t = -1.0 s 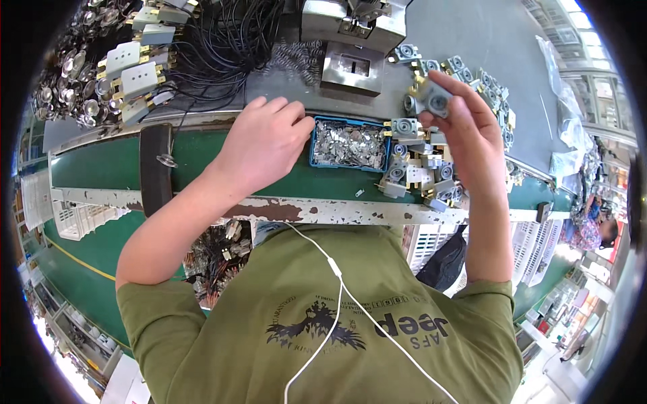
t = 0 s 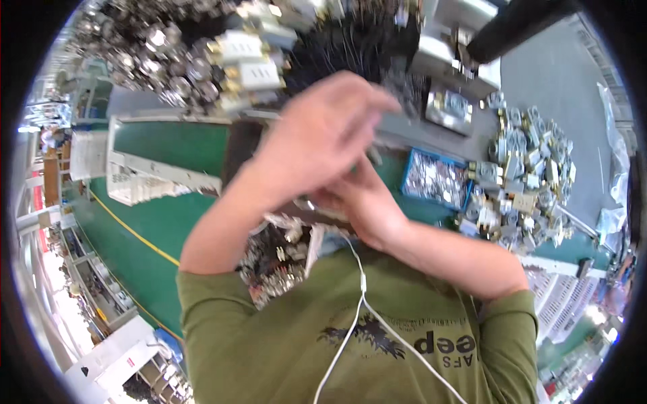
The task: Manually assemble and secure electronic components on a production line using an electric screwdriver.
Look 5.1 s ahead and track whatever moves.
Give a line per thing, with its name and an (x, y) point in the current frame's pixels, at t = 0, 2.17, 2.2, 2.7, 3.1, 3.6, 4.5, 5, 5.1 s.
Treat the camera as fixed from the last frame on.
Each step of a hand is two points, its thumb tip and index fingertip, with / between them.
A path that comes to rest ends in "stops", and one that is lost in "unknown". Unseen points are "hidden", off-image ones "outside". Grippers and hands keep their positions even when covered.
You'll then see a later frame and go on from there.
metal sensor disc with black lead: (306, 204) (478, 143) (477, 143) (503, 119) (473, 137) (460, 146) (456, 108) (450, 106) (456, 107)
black electric screwdriver: (518, 25) (518, 25) (518, 25) (518, 25) (518, 25) (518, 25) (518, 25) (556, 48) (566, 46)
left hand: (372, 118)/(388, 106) (428, 124)/(439, 116) (429, 122)/(437, 113) (453, 138)/(454, 129) (428, 135)/(428, 125) (431, 150)/(431, 134) (437, 113)/(442, 99) stops
right hand: (321, 171)/(333, 145) (479, 139)/(456, 120) (480, 138)/(456, 120) (514, 134)/(497, 110) (464, 152)/(460, 119) (455, 164)/(445, 136) (556, 23)/(573, 32) unknown

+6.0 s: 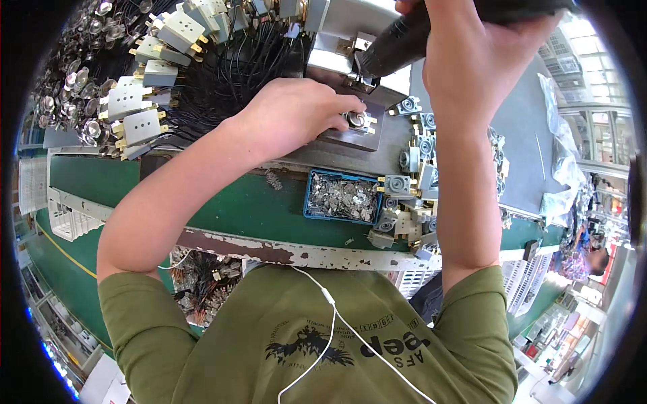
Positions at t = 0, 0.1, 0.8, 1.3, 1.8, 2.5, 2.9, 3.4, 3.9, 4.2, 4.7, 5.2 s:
black electric screwdriver: (445, 22) (465, 34) (482, 75) (458, 81) (471, 88) (492, 45) (472, 20) (482, 69) (465, 69) (441, 79) (467, 92) (533, 104)
left hand: (338, 123)/(353, 108) (342, 128)/(356, 111) (344, 129)/(353, 109) (344, 124)/(355, 105) (341, 126)/(353, 109) (340, 125)/(352, 111) (342, 126)/(351, 110) (343, 126)/(352, 108) (341, 127)/(349, 109) (342, 123)/(353, 105) (339, 120)/(357, 106) (358, 160)/(361, 154)
right hand: outside outside (520, 70)/(507, 46) (491, 41)/(464, 14) (457, 34)/(454, 30) (550, 39)/(531, 15) outside (464, 14)/(468, 20) (433, 21)/(441, 24) (423, 25)/(464, 16) (443, 15)/(466, 4) (534, 68)/(580, 61)

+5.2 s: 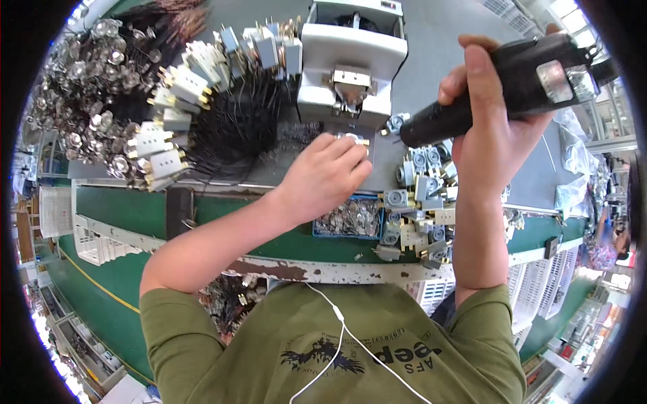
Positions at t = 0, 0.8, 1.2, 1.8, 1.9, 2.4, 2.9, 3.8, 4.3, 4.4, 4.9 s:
grey switch housing with brass terminals: (354, 140) (354, 140) (354, 140) (354, 140) (354, 140) (354, 140) (349, 143) (350, 141) (350, 142) (363, 144) (207, 100)
metal sensor disc with black lead: (347, 138) (347, 138) (347, 138) (347, 138) (347, 138) (347, 138) (346, 140) (347, 139) (346, 140) (359, 144) hidden
black electric screwdriver: (500, 89) (460, 52) (450, 36) (416, 20) (387, 39) (434, 74) (382, 71) (346, 101) (416, 81) (422, 79) (388, 62)
left hand: (353, 176)/(355, 171) (335, 227)/(335, 225) (343, 227)/(349, 222) (345, 224)/(355, 217) (349, 220)/(360, 212) (331, 152)/(326, 146) (324, 150)/(324, 144) (331, 148)/(326, 132) (335, 155)/(342, 132) (347, 157)/(361, 136) (204, 121)/(210, 99)
right hand: (475, 51)/(532, 26) outside outside outside outside (388, 10)/(398, 2) (336, 38)/outside (291, 59)/(347, 0) (421, 14)/outside outside (434, 176)/(509, 118)

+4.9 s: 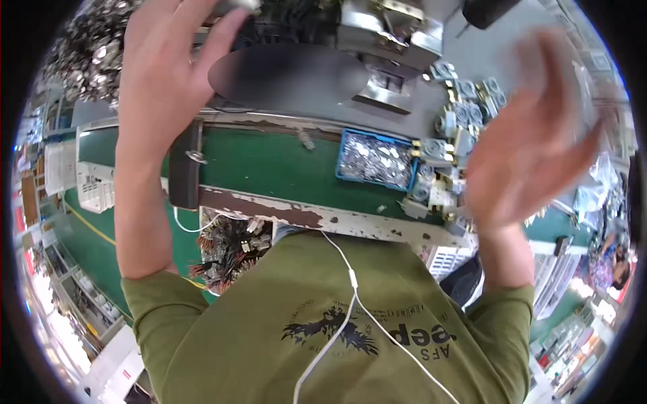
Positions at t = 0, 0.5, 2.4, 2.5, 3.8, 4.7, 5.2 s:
grey switch housing with brass terminals: (239, 5) outside hidden hidden hidden hidden hidden
metal sensor disc with black lead: (196, 157) (219, 160) hidden (414, 192) (368, 235) stops
tangled coil springs: (305, 139) (305, 139) (305, 139) (305, 139) (316, 124) (330, 97) (325, 103)
left hand: (231, 30)/(243, 4) (201, 32)/(208, 17) unknown
right hand: (522, 125)/(597, 91) (208, 133)/(214, 119) (397, 200)/(390, 166) (405, 199)/(396, 159) (334, 135)/(334, 122) (351, 107)/(350, 98) (349, 119)/(345, 107)

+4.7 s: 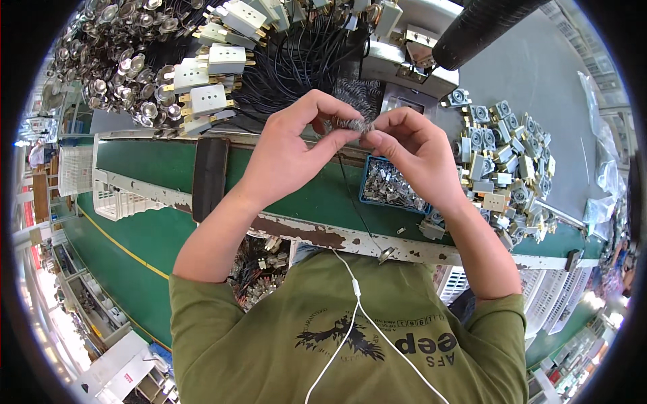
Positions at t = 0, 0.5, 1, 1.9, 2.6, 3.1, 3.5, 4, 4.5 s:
tangled coil springs: (353, 125) (346, 131) (347, 106) (353, 113) (356, 105) (351, 99) (360, 110) (366, 117) (357, 109)
left hand: (346, 138)/(349, 116) (347, 141)/(341, 123) (349, 116)/(348, 98) (347, 123)/(351, 102) (347, 115)/(344, 96) (346, 110)/(347, 91) (347, 118)/(350, 101) (349, 122)/(359, 110) (352, 121)/(353, 103)
right hand: (372, 135)/(371, 127) (370, 147)/(367, 135) (376, 112)/(375, 86) (369, 111)/(365, 114) (375, 121)/(382, 112) (380, 101)/(376, 85) (370, 126)/(373, 108) (377, 95)/(375, 129) (371, 121)/(372, 105)

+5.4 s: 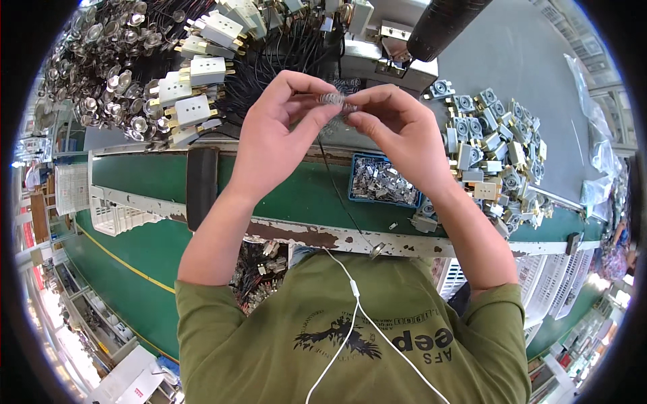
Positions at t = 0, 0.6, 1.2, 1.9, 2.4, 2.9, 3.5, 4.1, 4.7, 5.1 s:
metal sensor disc with black lead: (377, 249) (377, 249) (377, 249) (377, 249) (377, 249) (377, 249) (377, 249) (377, 249) (408, 217) (425, 196)
tangled coil springs: (337, 102) (339, 108) (335, 105) (341, 103) (339, 100) (328, 108) (339, 110) (323, 101) (306, 90) hidden
grey switch housing with brass terminals: (441, 89) (441, 89) (441, 89) (441, 89) (441, 89) (441, 89) (436, 89) (387, 101) (393, 103) (393, 103)
left hand: (329, 108)/(324, 91) (329, 112)/(327, 98) (332, 113)/(336, 92) (335, 114)/(337, 90) (327, 108)/(335, 86) (314, 106)/(317, 96) (325, 119)/(331, 104) (309, 123)/(311, 108) (304, 100)/(301, 81) (381, 103)/(379, 92)
right hand: (353, 117)/(347, 99) (355, 106)/(350, 127) (348, 116)/(349, 93) (355, 113)/(355, 91) (353, 111)/(357, 105) (360, 129)/(359, 112) (446, 99)/(440, 72) (396, 115)/(394, 97) (388, 231)/(352, 181) (422, 203)/(412, 181)

